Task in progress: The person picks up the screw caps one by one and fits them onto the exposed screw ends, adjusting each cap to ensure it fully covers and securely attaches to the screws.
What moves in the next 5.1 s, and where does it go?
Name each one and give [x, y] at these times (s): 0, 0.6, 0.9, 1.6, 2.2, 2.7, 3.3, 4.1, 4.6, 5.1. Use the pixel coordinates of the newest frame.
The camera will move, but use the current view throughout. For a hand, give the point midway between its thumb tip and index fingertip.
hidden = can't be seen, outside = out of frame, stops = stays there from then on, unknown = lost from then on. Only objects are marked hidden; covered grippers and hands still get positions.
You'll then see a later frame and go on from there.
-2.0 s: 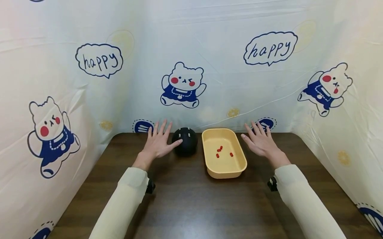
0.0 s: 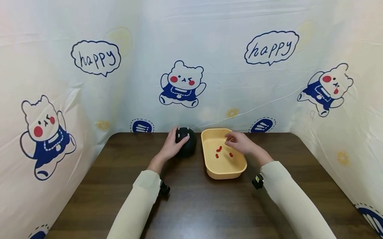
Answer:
red screw cap: [220, 147] [220, 147] [220, 148] [220, 149] [215, 147] [213, 142] [210, 139] [203, 132] [196, 127] [192, 124]
red screw cap: [218, 150] [218, 150] [218, 150] [217, 151] [207, 155] stops
right hand: [219, 140] [215, 142] [215, 147] [215, 150] [209, 147] [208, 141] [205, 137] [197, 130] [191, 126] [186, 123]

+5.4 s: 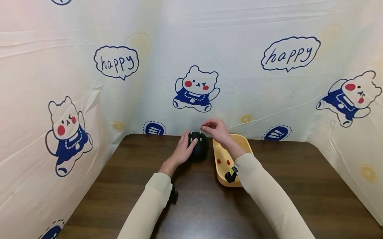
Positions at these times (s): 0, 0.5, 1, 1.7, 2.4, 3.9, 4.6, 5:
red screw cap: [202, 128] [199, 127] [196, 128] [192, 131] hidden [190, 132] stops
right hand: [197, 127] [194, 126] [190, 126] [186, 129] [184, 132] [209, 134] [218, 143] [221, 149]

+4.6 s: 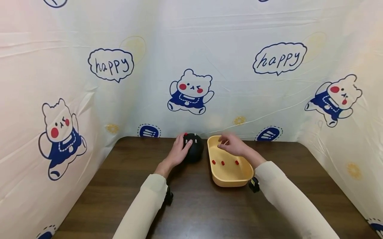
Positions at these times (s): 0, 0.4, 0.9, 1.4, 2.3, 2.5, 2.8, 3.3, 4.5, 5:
red screw cap: [223, 163] [223, 163] [223, 163] [222, 164] [222, 164] [222, 165] [220, 162] [218, 151] [207, 135] [198, 134]
right hand: [213, 145] [216, 151] [218, 157] [217, 162] [216, 164] [216, 164] [215, 161] [213, 150] [201, 135] [192, 133]

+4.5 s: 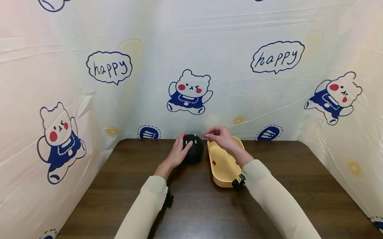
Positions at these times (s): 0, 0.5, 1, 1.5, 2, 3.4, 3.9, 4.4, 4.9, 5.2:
red screw cap: [206, 135] [197, 134] [193, 135] [190, 136] [188, 138] [186, 141] stops
right hand: [200, 135] [192, 134] [187, 135] [184, 137] [182, 138] [189, 139] [201, 143] [214, 147] [227, 157] [228, 159]

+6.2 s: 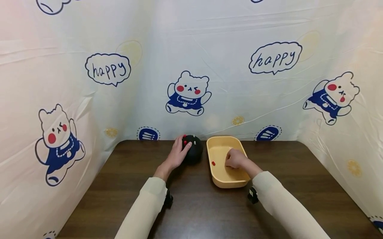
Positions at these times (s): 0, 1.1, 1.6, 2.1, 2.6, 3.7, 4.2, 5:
red screw cap: hidden [220, 157] [216, 154] [211, 150] [208, 147] [201, 139] [199, 135] [194, 133]
right hand: [222, 165] [213, 155] [211, 152] [206, 149] [202, 146] [196, 138] [193, 134] [188, 133]

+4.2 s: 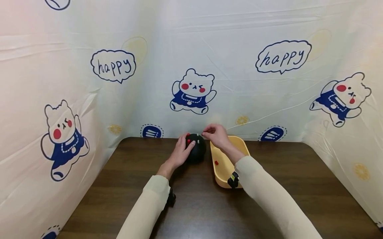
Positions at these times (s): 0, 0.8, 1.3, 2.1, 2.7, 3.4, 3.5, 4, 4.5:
right hand: [197, 133] [192, 132] [192, 132] [191, 133] [193, 134] [200, 138] [201, 138] [206, 141] [211, 146]

